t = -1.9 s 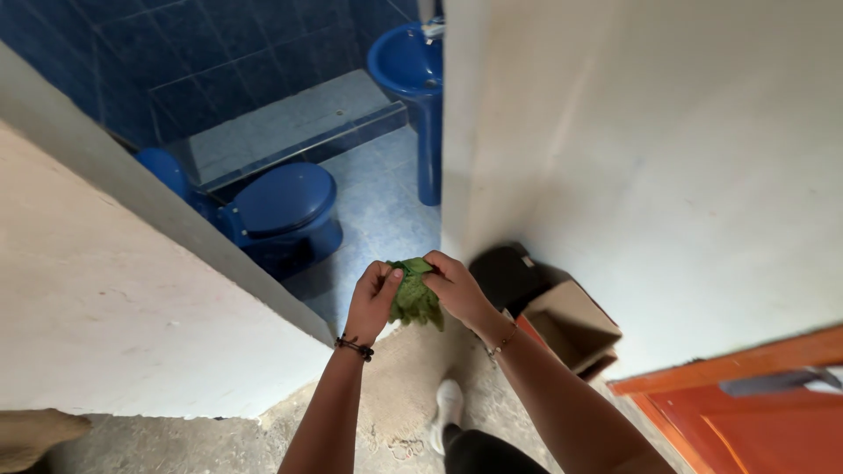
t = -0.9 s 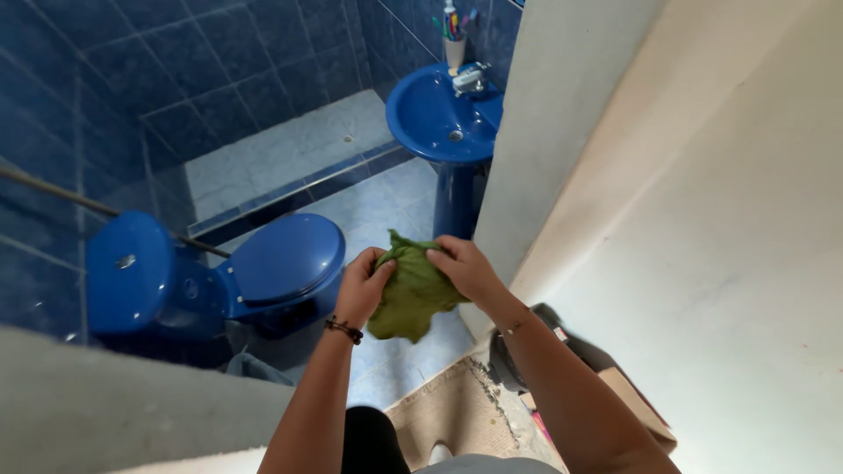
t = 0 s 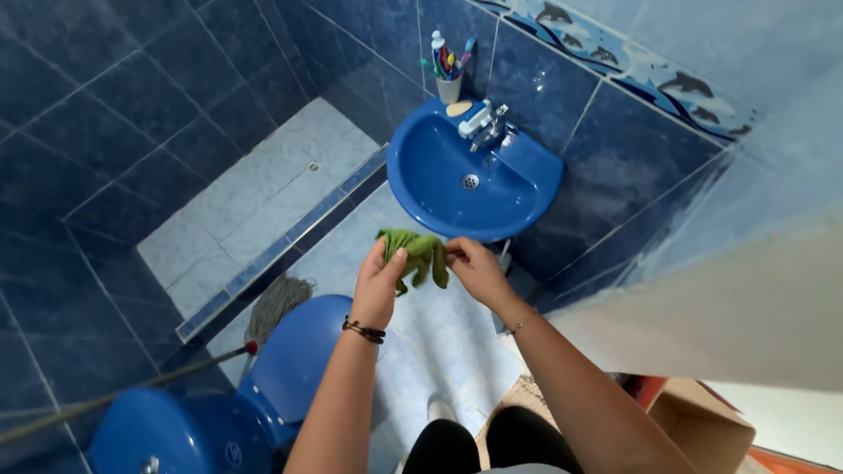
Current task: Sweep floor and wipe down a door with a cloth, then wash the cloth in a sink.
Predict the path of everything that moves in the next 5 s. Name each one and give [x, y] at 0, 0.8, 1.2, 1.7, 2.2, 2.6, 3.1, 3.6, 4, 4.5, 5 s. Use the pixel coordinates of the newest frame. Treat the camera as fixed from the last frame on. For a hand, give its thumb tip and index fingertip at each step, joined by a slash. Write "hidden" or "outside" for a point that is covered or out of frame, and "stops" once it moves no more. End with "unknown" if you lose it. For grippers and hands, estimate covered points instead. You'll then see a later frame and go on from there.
green cloth: [416, 257] [450, 177] [459, 191] [445, 184] [447, 188] [446, 188] [447, 186] [448, 189] [443, 184] [461, 176] [452, 182]
cream oval soap bar: [458, 108] [458, 108] [458, 108] [458, 108] [462, 109] [463, 108] [443, 125] [457, 183] [460, 164] [455, 176] [450, 187]
left hand: [404, 249]/[411, 238] [447, 169]/[452, 166] [463, 179]/[470, 177] [455, 158]/[456, 151] [446, 128]/[467, 109] [451, 124]/[463, 113] [440, 135]/[446, 124] [459, 177]/[460, 183] [456, 169]/[464, 191] [453, 191]/[466, 200] [458, 178]/[465, 184]
right hand: [448, 257]/[445, 251] [479, 132]/[492, 132] [495, 144]/[503, 132] [452, 187]/[458, 185] [462, 189]/[462, 191] [461, 187]/[464, 191] [461, 187]/[463, 190] [460, 175]/[466, 179] [459, 163]/[464, 165] [448, 174]/[464, 167] [468, 180]/[472, 185]

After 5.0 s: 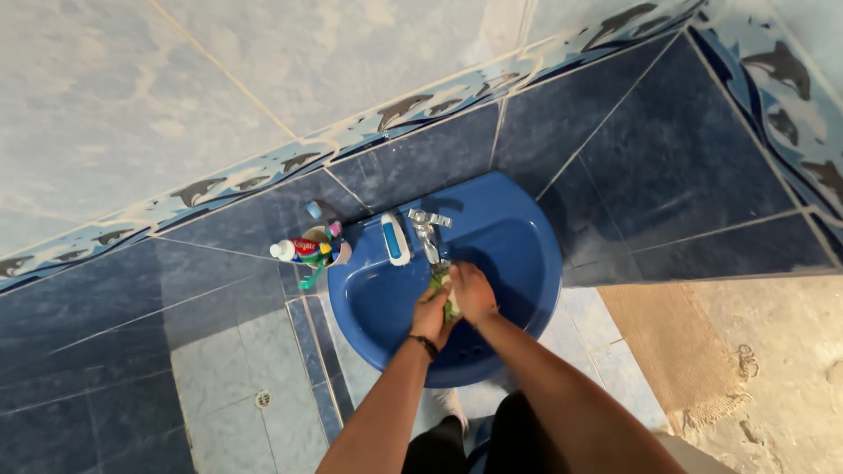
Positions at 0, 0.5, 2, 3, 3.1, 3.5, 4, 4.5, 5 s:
green cloth: [443, 287] [446, 278] [454, 307] [461, 295] [454, 291] [436, 293] [455, 288] [456, 296] [460, 298]
cream oval soap bar: [452, 295] hidden hidden [429, 277] stops
left hand: [445, 280]/[452, 272] [432, 265]/[443, 257] [444, 283]/[462, 280] [441, 290]/[453, 284] [433, 285]/[443, 277] [434, 286]/[444, 277] [449, 295]/[453, 279] [452, 306]/[450, 282] [443, 291]/[448, 285]
right hand: [452, 268]/[451, 262] [444, 262]/[443, 251] [452, 264]/[450, 272] [470, 256]/[472, 267] [464, 268]/[463, 265] [443, 299]/[443, 276] [455, 276]/[454, 265] [457, 296]/[451, 279] [456, 282]/[455, 286]

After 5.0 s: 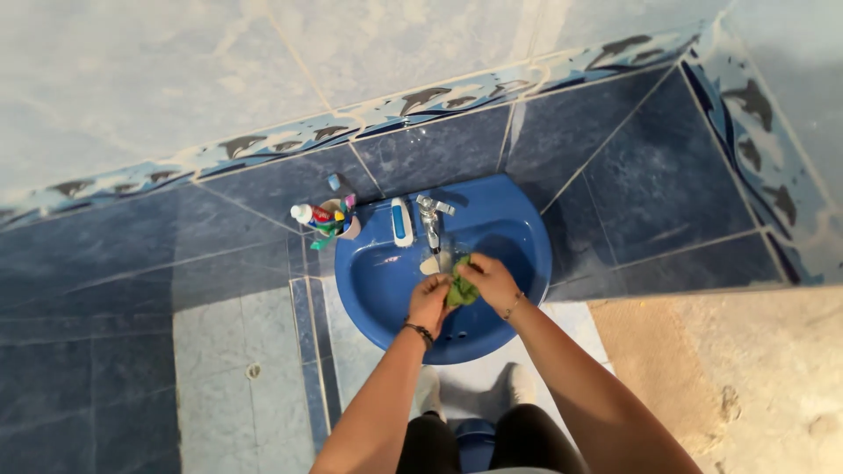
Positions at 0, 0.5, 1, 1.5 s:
left hand: [446, 276]/[451, 272] [457, 278]/[459, 274] [445, 273]/[461, 277] [434, 264]/[434, 262]
right hand: [460, 267]/[458, 272] [474, 257]/[478, 253] [456, 277]/[465, 281] [459, 280]/[441, 255]

